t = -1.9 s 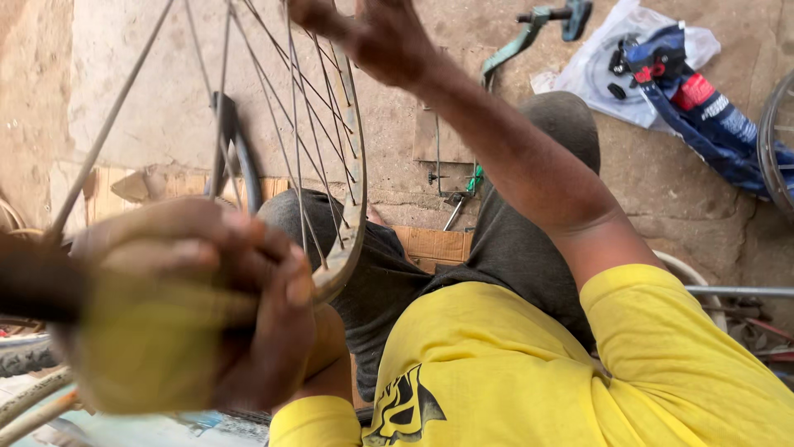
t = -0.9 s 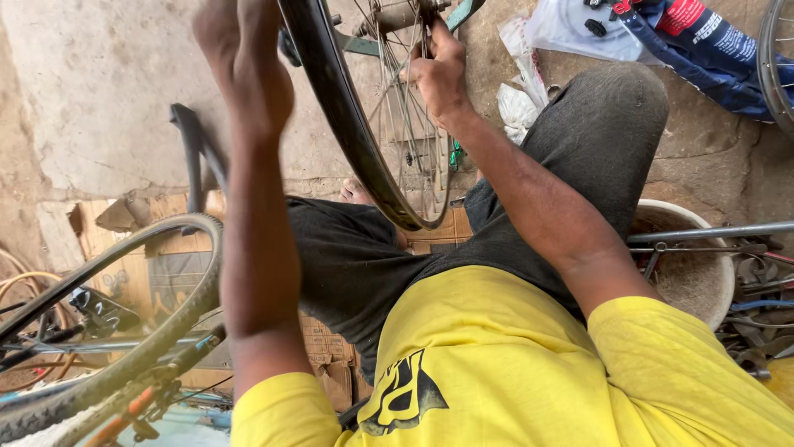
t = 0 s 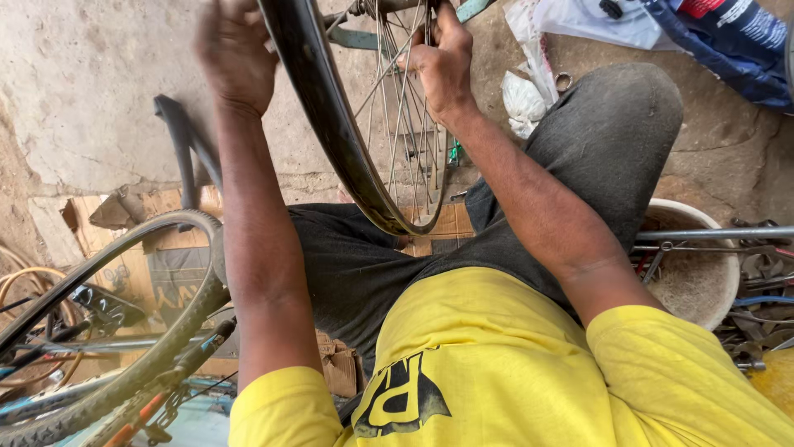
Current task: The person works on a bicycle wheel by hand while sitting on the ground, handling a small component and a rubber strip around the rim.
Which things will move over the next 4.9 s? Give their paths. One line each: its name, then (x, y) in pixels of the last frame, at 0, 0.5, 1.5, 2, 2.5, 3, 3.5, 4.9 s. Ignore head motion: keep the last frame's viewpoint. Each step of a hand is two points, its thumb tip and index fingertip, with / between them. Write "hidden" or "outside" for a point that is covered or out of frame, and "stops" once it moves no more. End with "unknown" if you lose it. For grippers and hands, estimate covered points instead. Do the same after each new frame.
spoked bicycle wheel: (372, 87) (377, 83) (395, 67) (403, 66) (440, 68) (407, 76) (377, 74) (396, 75)
left hand: (216, 11)/(275, 4) (172, 10)/(213, 3) (252, 19)/(285, 30) (260, 24)/(285, 18) (241, 15)/(267, 26) (260, 29)/(279, 11) (252, 24)/outside (384, 53)/(396, 61)
right hand: (408, 58)/(411, 11) (418, 60)/(421, 8) (419, 59)/(420, 5) (424, 60)/outside (431, 37)/(433, 4) (421, 58)/(420, 11) (417, 53)/(412, 3) unknown

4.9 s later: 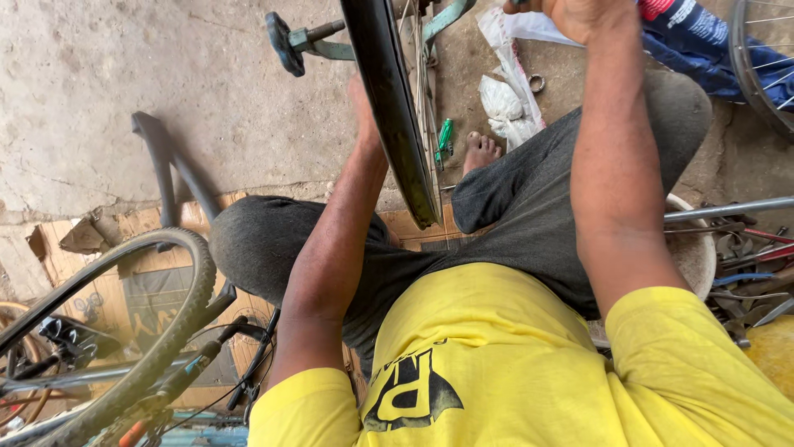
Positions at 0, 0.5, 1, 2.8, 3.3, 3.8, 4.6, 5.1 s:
spoked bicycle wheel: (391, 81) (395, 80) (389, 83) (390, 82) (389, 82) (387, 77) (378, 40) (405, 70)
left hand: (378, 60)/(390, 68) (386, 55)/(397, 74) (379, 56)/(393, 61) (387, 70)/(386, 67) (391, 68)/(392, 64) (390, 69)/(391, 69) (388, 65)/(388, 70) (406, 87)/(412, 89)

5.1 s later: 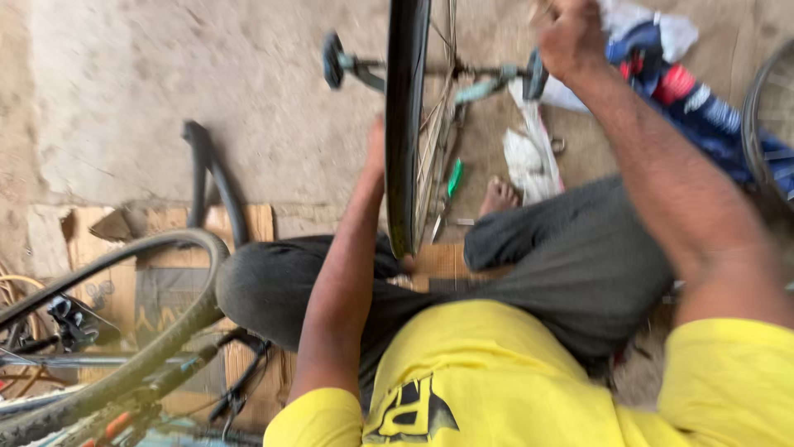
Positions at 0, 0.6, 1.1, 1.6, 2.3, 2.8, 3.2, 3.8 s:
spoked bicycle wheel: (416, 93) (404, 94) (404, 94) (404, 94) (411, 89) (430, 77) (413, 75) (409, 51)
green truing stand with knobs: (440, 109) (432, 96) (429, 95) (437, 103) (407, 110) (410, 112) (414, 106) (433, 102)
left hand: (415, 111)/(421, 113) (336, 21)/(339, 37) (319, 18)/(322, 42) unknown
right hand: (519, 25)/(527, 36) (511, 49)/(528, 49) (513, 54)/(511, 50) (512, 43)/(518, 45) (457, 55)/(456, 52) (450, 60)/(468, 66) (453, 56)/(462, 65) (472, 54)/(470, 65)

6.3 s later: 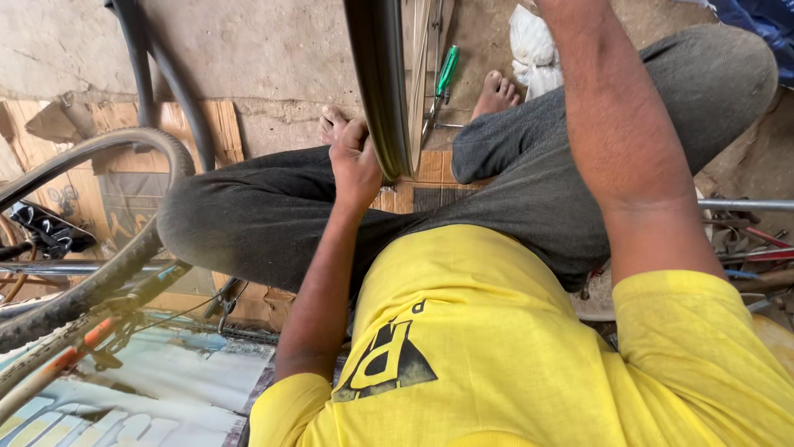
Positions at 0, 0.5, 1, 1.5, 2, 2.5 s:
spoked bicycle wheel: (391, 62) (386, 82) (341, 61) (394, 13) (418, 16) outside
left hand: (370, 134)/(373, 133) (406, 169)/(408, 155) (394, 175)/(389, 146) (409, 181)/(407, 170) (394, 143)/(398, 129) (434, 84)/(404, 45)

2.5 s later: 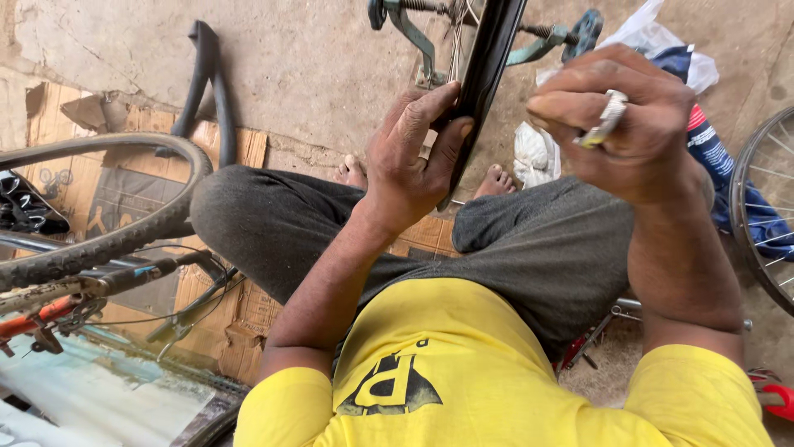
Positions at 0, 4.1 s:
spoked bicycle wheel: (484, 56) (467, 113)
left hand: (467, 124)/(456, 87) (423, 133)/(419, 139)
right hand: (534, 101)/(540, 108) (490, 93)/(487, 111)

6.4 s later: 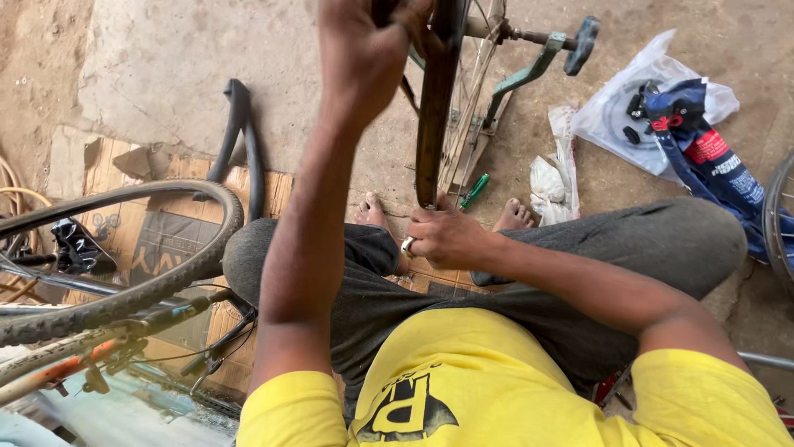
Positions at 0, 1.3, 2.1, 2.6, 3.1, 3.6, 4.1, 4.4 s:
spoked bicycle wheel: (453, 81) (449, 102) (452, 100) (443, 94) (418, 106) (448, 132) (419, 115) (420, 110)
small metal spoke wrench: (408, 246) (444, 212) (450, 174) (445, 194) (439, 195) (431, 186) (423, 176) (428, 179)
thin black rubber rim strip: (407, 62) (373, 118) (289, 98) (160, 52) (223, 132) (397, 146) (229, 92) (226, 79)
left hand: outside/(428, 3) (303, 124)/(278, 119) (243, 92)/(247, 128) (94, 86)/(66, 89) (95, 132)/(50, 118) (443, 208)/(421, 195) (181, 129)/(177, 117) (190, 147)/(184, 127)
right hand: (417, 239)/(432, 248) (459, 227)/(456, 219) (432, 194)/(436, 178) (455, 221)/(458, 209) (433, 221)/(435, 207) (435, 202)/(443, 211) (417, 201)/(425, 203) (418, 202)/(427, 203)

